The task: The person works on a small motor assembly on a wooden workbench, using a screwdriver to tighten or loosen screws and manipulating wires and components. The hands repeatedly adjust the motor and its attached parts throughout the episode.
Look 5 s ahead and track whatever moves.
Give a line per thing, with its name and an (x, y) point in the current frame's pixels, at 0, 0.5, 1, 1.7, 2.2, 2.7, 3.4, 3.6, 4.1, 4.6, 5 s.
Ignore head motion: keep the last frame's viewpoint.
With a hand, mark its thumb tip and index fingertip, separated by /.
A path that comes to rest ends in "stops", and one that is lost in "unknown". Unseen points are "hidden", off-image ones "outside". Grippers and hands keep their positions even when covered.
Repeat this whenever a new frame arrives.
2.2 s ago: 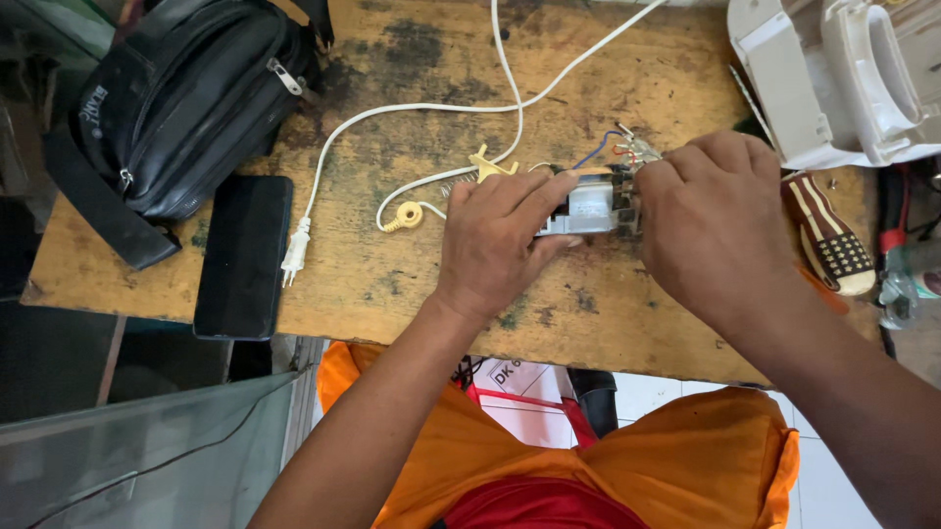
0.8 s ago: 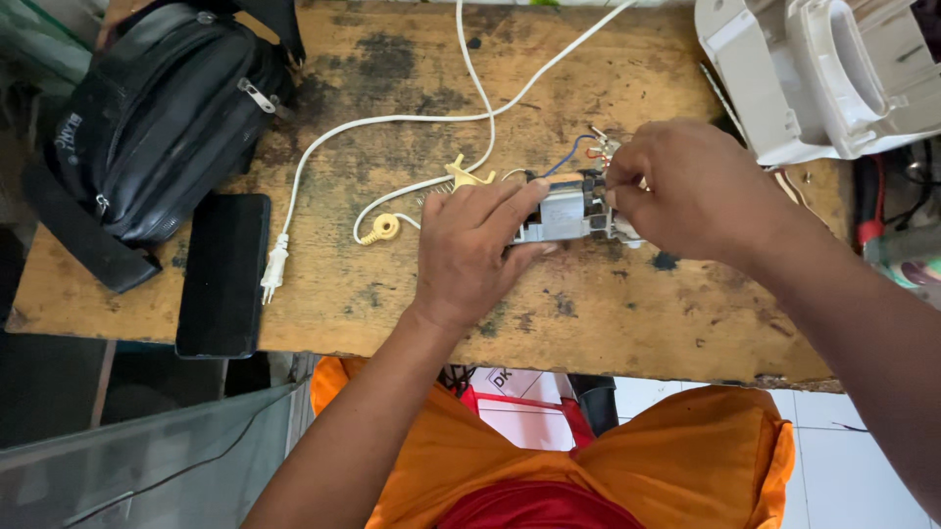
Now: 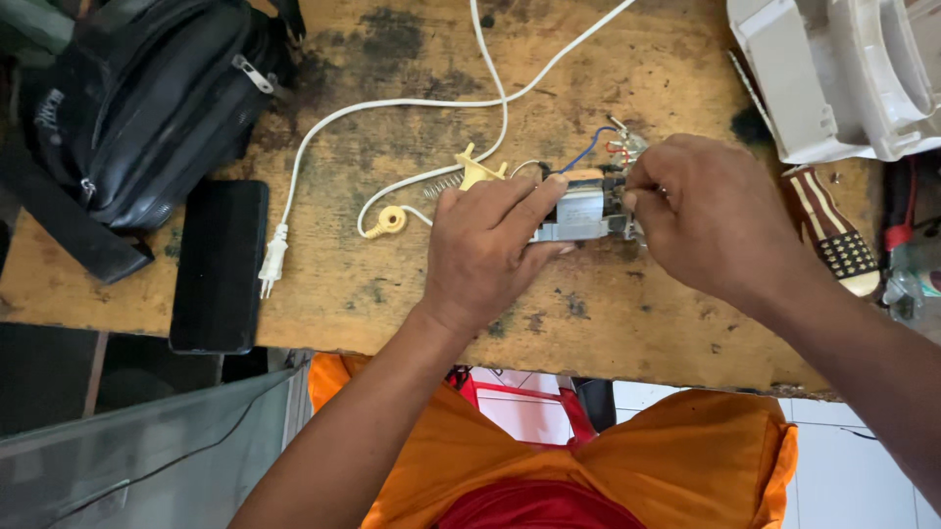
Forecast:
left hand: (576, 244)/(558, 185) (581, 247)/(570, 177) (579, 248)/(564, 176) (581, 246)/(571, 163) (601, 243)/(574, 168) (599, 244)/(573, 167) (589, 243)/(566, 170) (582, 243)/(564, 172) (594, 243)/(568, 171) (585, 242)/(565, 172) (581, 240)/(564, 172)

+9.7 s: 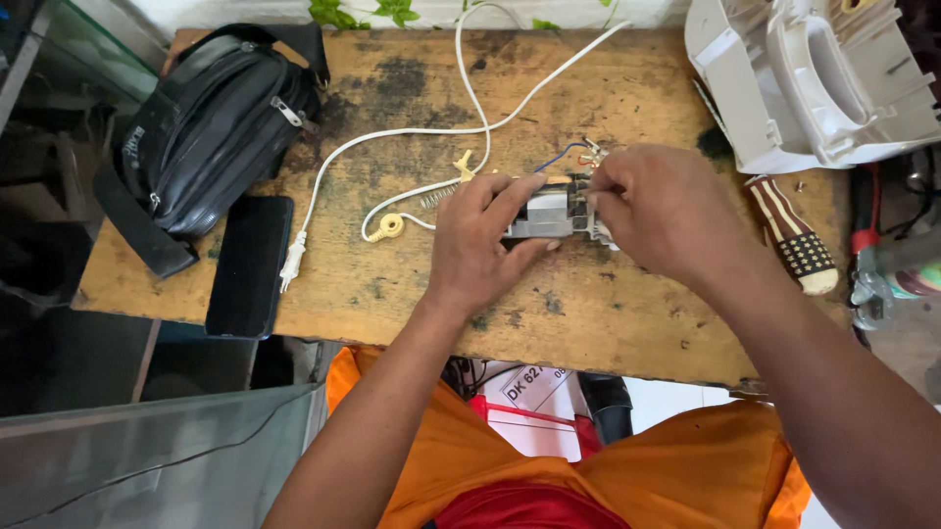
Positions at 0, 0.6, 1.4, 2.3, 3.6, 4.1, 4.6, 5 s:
left hand: (557, 243)/(543, 178) (551, 244)/(536, 179) (552, 243)/(540, 179) (547, 242)/(536, 175) (551, 235)/(519, 166) stops
right hand: (598, 200)/(608, 202) (607, 193)/(614, 208) (600, 201)/(609, 207) (601, 198)/(608, 193) (588, 180)/(597, 188) (592, 173)/(611, 190) (586, 186)/(588, 189) (588, 185)/(588, 189)

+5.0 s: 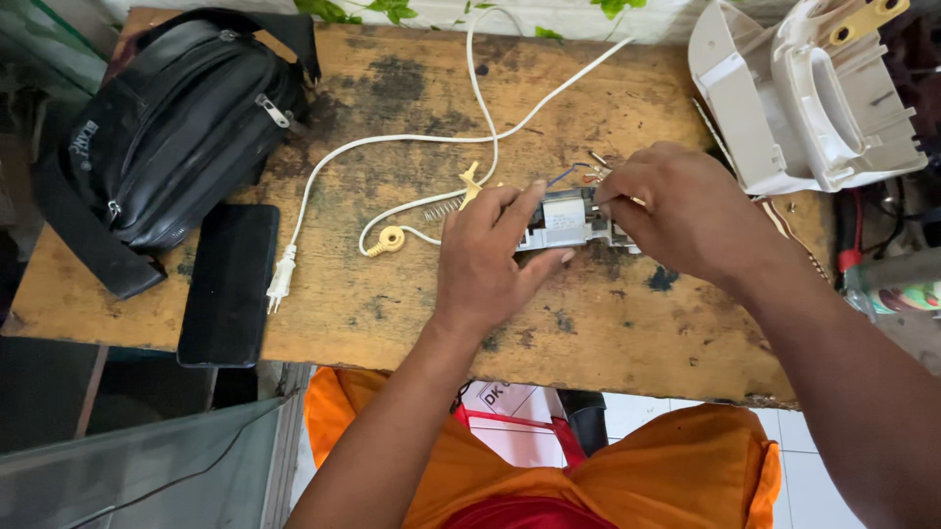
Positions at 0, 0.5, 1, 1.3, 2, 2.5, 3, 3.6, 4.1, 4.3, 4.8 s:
right hand: (605, 204)/(603, 207) (608, 207)/(606, 210) (608, 206)/(607, 201) (609, 214)/(606, 209) (619, 210)/(618, 198) (620, 209)/(615, 206) (616, 206)/(610, 205) (621, 218)/(617, 209) (624, 197)/(620, 195) (626, 204)/(617, 199) (625, 204)/(618, 212)

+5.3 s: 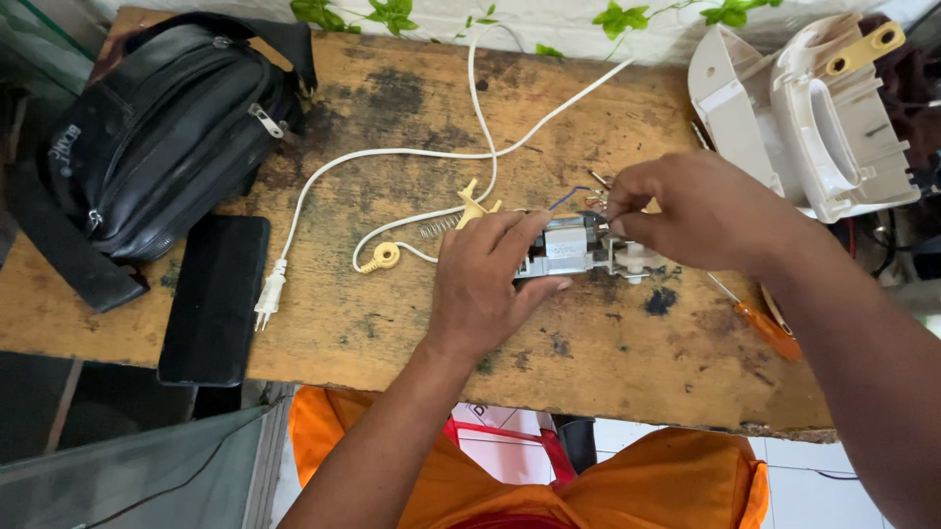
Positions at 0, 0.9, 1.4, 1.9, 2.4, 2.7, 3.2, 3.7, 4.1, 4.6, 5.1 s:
thin metal pin: (606, 223) (624, 229) (632, 243) (638, 227) (631, 227) (627, 227) (633, 211) (634, 202) (627, 204) (620, 204) (613, 205)
left hand: (571, 284)/(542, 219) (567, 278)/(553, 220) (575, 279)/(560, 218) (574, 275)/(564, 212) (577, 274)/(565, 211) (572, 274)/(564, 211) (568, 272)/(559, 205) (569, 271)/(557, 204) (576, 269)/(564, 199) (574, 269)/(556, 198) (568, 269)/(554, 203)
right hand: (625, 223)/(620, 227) (632, 235)/(635, 224) (639, 249)/(645, 242) (639, 248)/(647, 241) (627, 244)/(636, 237) (626, 243)/(634, 225) (623, 241)/(622, 205) (622, 233)/(622, 201) (620, 226)/(618, 198) (615, 224)/(619, 210) (612, 225)/(620, 206)

